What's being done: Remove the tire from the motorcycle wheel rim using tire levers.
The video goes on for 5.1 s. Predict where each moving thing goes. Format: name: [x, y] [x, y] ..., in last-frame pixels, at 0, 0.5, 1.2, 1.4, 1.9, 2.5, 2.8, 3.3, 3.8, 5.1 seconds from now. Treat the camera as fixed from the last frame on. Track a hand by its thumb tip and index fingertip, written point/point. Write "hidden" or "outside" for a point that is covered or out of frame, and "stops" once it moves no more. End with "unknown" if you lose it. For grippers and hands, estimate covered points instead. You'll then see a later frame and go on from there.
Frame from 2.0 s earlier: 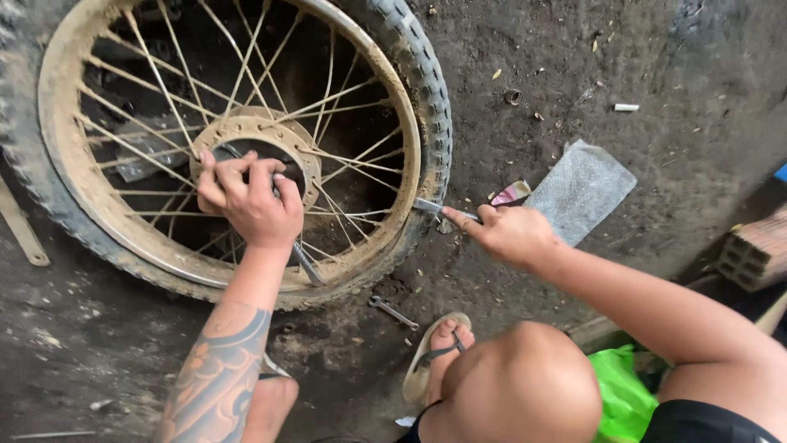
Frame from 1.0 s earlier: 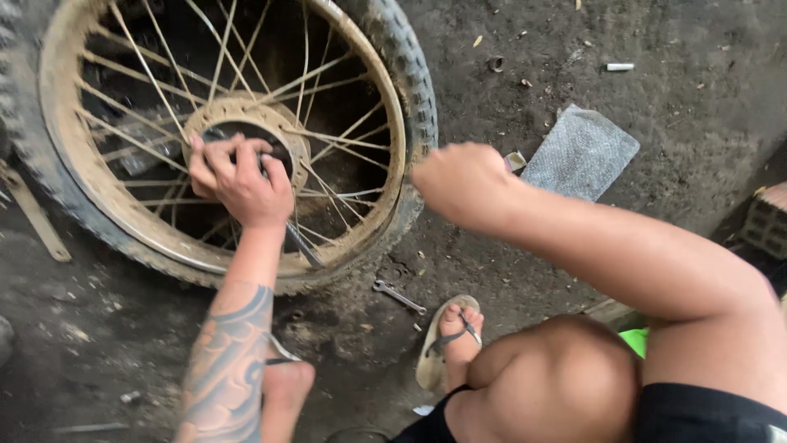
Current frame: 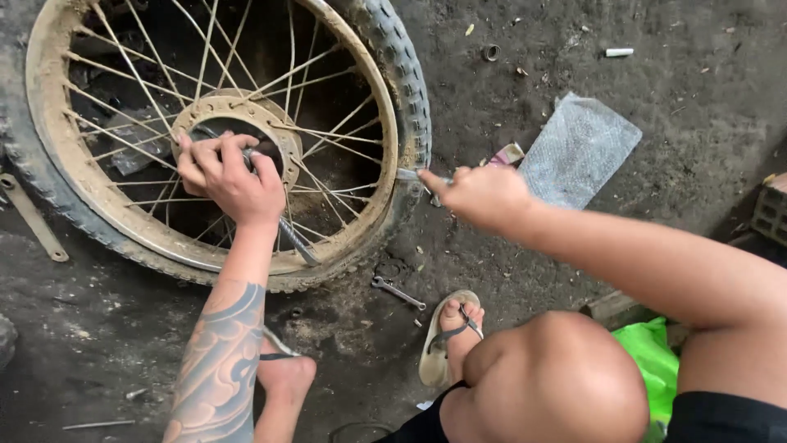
flat steel tire lever: [430, 180] [425, 184] [442, 147] [446, 162] [422, 167] [435, 178] [445, 188] [439, 186] [434, 179] [434, 201]
right hand: [466, 189]/[427, 175] [450, 204]/[420, 179] [429, 161]/[429, 170] [426, 182]/[423, 179] [409, 179]/[408, 185] [452, 192]/[424, 172] [424, 192]/[420, 191] [435, 195]/[416, 178] [443, 180]/[437, 179] [459, 207]/[436, 196]

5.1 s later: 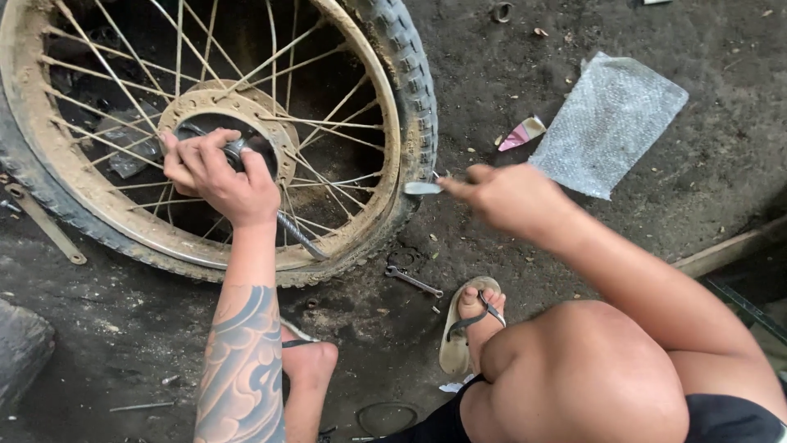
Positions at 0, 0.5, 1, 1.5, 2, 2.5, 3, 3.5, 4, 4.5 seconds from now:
flat steel tire lever: [443, 188] [434, 148] [430, 160] [448, 172] [435, 155] [496, 170] [447, 167] [429, 136] [431, 131] [440, 139]
ribbed rebar tire lever: [279, 215] [282, 217] [281, 212] [278, 215] [275, 209] [256, 209] [265, 210] [271, 217] stops
spoked motorcycle wheel with tire: [219, 126] [225, 126] [220, 124] [220, 125] [220, 122] [208, 110] [211, 118] [215, 136] stops
left hand: [245, 146]/[235, 135] [244, 149]/[235, 137] [244, 151]/[234, 133] [246, 146]/[238, 133] [243, 148]/[238, 134] [237, 153]/[232, 136] [221, 147]/[186, 128] [222, 135]/[191, 114] [216, 140]/[191, 113] [208, 138]/[187, 113]
right hand: [471, 195]/[445, 183] [469, 133]/[429, 142] [456, 164]/[423, 158] [437, 184]/[429, 176] [419, 191]/[411, 174] [499, 185]/[510, 173] [482, 183]/[453, 157] [478, 123]/[438, 124] [464, 120]/[431, 125] [447, 151]/[457, 126]

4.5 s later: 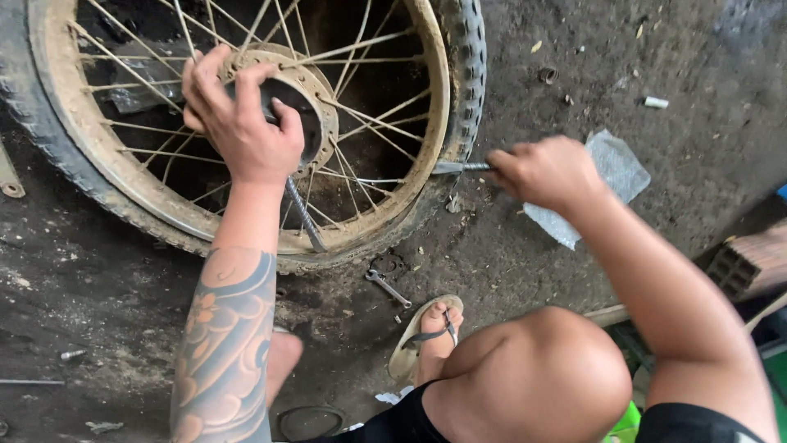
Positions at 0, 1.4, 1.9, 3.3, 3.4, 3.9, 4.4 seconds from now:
flat steel tire lever: [473, 166] [524, 230] [489, 211] [407, 251] [401, 244] stops
ribbed rebar tire lever: [295, 199] [233, 226] stops
spoked motorcycle wheel with tire: [258, 101] [225, 126] [225, 126] [225, 126] [225, 126] [221, 135] [219, 131]
left hand: [274, 108]/[267, 78] [353, 268]/[366, 224] [381, 283]/[386, 283] [386, 271]/[390, 269] [376, 278]/[382, 272] [382, 297]/[383, 282] [380, 301]/[380, 284]
right hand: [483, 179]/[494, 159] [466, 194]/[466, 190] [484, 221]/[497, 211] [428, 275]/[410, 251] [424, 269]/[404, 248] [427, 258]/[401, 232] [423, 271]/[397, 239]

